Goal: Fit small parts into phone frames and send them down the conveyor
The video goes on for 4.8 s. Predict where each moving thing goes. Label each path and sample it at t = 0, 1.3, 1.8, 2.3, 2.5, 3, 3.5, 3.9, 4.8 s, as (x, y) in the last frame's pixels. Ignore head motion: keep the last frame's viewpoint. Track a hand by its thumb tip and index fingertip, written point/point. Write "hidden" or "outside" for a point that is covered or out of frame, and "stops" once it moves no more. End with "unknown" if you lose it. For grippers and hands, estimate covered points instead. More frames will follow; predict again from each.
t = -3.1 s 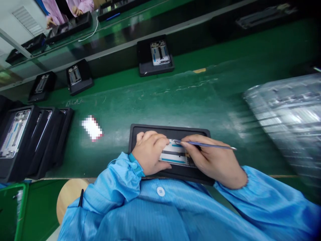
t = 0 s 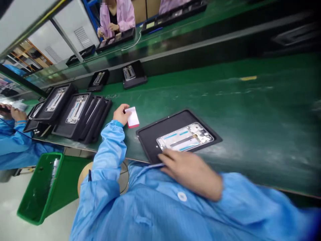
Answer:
black work tray: (178, 137) (178, 135) (178, 135) (186, 131) stops
silver phone frame with blue strips: (185, 139) (185, 139) (185, 139) (187, 136) (194, 137) (189, 139) (188, 143) (192, 149) (193, 150)
blue pry stick: hidden outside outside outside outside (227, 129) (205, 145) (193, 141) (191, 139)
white and red card: (132, 117) hidden (123, 117) stops
small circuit board part: hidden hidden hidden hidden hidden (218, 137) (210, 138) hidden hidden
right hand: (167, 162)/(163, 157) outside outside outside (302, 124)/(304, 140) (207, 141)/(203, 135) (209, 136)/(200, 135) (205, 133)/(193, 132) (197, 132)/(193, 130)

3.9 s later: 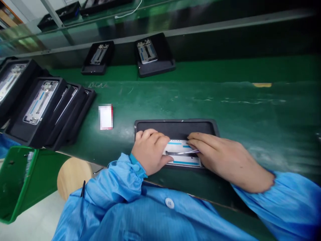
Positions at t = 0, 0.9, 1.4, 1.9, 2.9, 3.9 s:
blue pry stick: (184, 153) (182, 151) (181, 154) (245, 148) (220, 145) (227, 151)
left hand: (172, 158)/(170, 141) (172, 158)/(168, 143) (172, 157)/(168, 144) (170, 158)/(168, 147) stops
right hand: (200, 146)/(185, 142) (191, 145)/(186, 141) (192, 149)/(185, 144) (215, 144)/(208, 146) (197, 143)/(192, 143) (201, 145)/(197, 145)

